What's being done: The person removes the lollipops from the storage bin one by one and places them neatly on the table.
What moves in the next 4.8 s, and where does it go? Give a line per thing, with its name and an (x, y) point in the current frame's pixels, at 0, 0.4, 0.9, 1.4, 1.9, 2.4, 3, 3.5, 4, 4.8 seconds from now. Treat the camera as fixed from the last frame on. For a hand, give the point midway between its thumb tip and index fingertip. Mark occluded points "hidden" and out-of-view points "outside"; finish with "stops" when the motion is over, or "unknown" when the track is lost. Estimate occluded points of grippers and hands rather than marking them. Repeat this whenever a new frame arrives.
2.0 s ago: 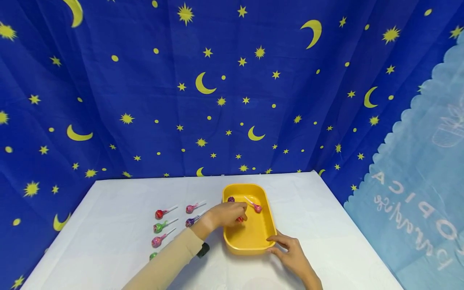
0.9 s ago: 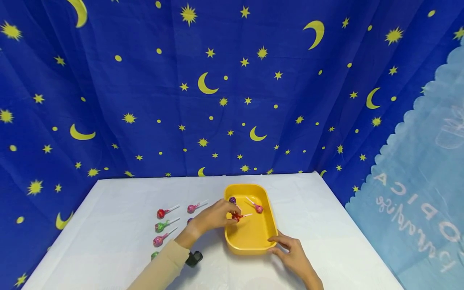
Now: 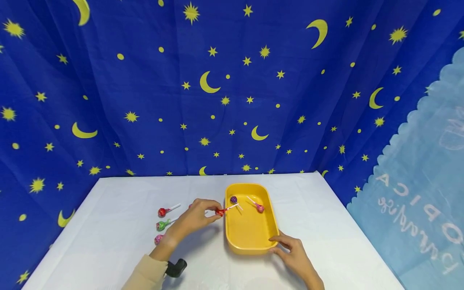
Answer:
red lollipop: (221, 213) (210, 217) (198, 232) (193, 236) (193, 238) (193, 239) (192, 239) (192, 239) (192, 239) hidden
left hand: (221, 215) (208, 222) (195, 237) (190, 241) (191, 240) (192, 241) (191, 227) (206, 217) (221, 207) (238, 200)

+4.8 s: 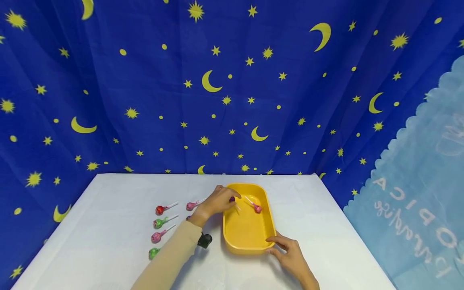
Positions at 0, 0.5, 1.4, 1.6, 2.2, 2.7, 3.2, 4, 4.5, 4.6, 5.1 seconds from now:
purple lollipop: (233, 200) (233, 200) (237, 204) (237, 204) (238, 201) (237, 199) (232, 201) (229, 211) (224, 216) (222, 218) (215, 223)
left hand: (236, 200) (234, 201) (233, 203) (234, 203) (237, 202) (237, 201) (233, 202) (228, 212) (224, 218) (222, 220) (215, 225)

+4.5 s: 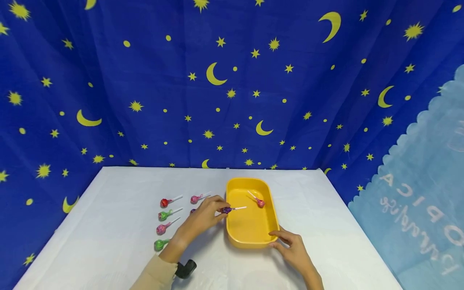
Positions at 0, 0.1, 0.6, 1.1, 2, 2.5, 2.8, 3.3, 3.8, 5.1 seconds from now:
purple lollipop: (228, 210) (226, 211) (219, 216) (207, 225) (192, 245) stops
left hand: (227, 212) (226, 214) (219, 218) (208, 228) (191, 246) (191, 248) (192, 247) (192, 249) (196, 241) (249, 210)

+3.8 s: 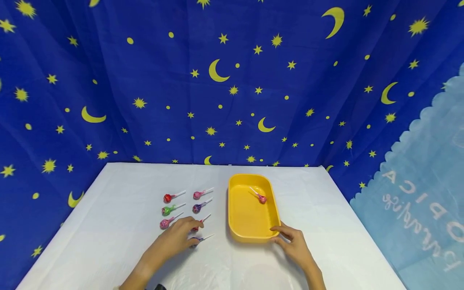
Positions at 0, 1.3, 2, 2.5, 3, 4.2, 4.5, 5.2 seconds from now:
pink lollipop: (262, 199) (262, 199) (262, 199) (262, 199) (262, 199) (260, 197) (255, 196) (251, 189)
left hand: (198, 235) (250, 206) (255, 205) (259, 199) (259, 194) (261, 197) (255, 197) (248, 196)

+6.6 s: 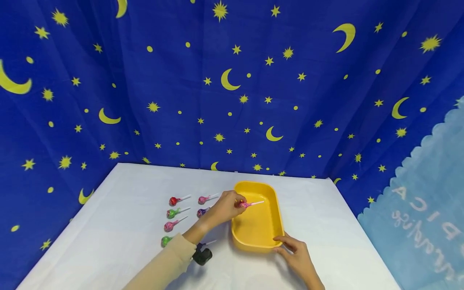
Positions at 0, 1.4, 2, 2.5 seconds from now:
pink lollipop: (245, 205) (200, 227) (176, 243) (163, 256)
left hand: (244, 207) (200, 229) (176, 245) (163, 257)

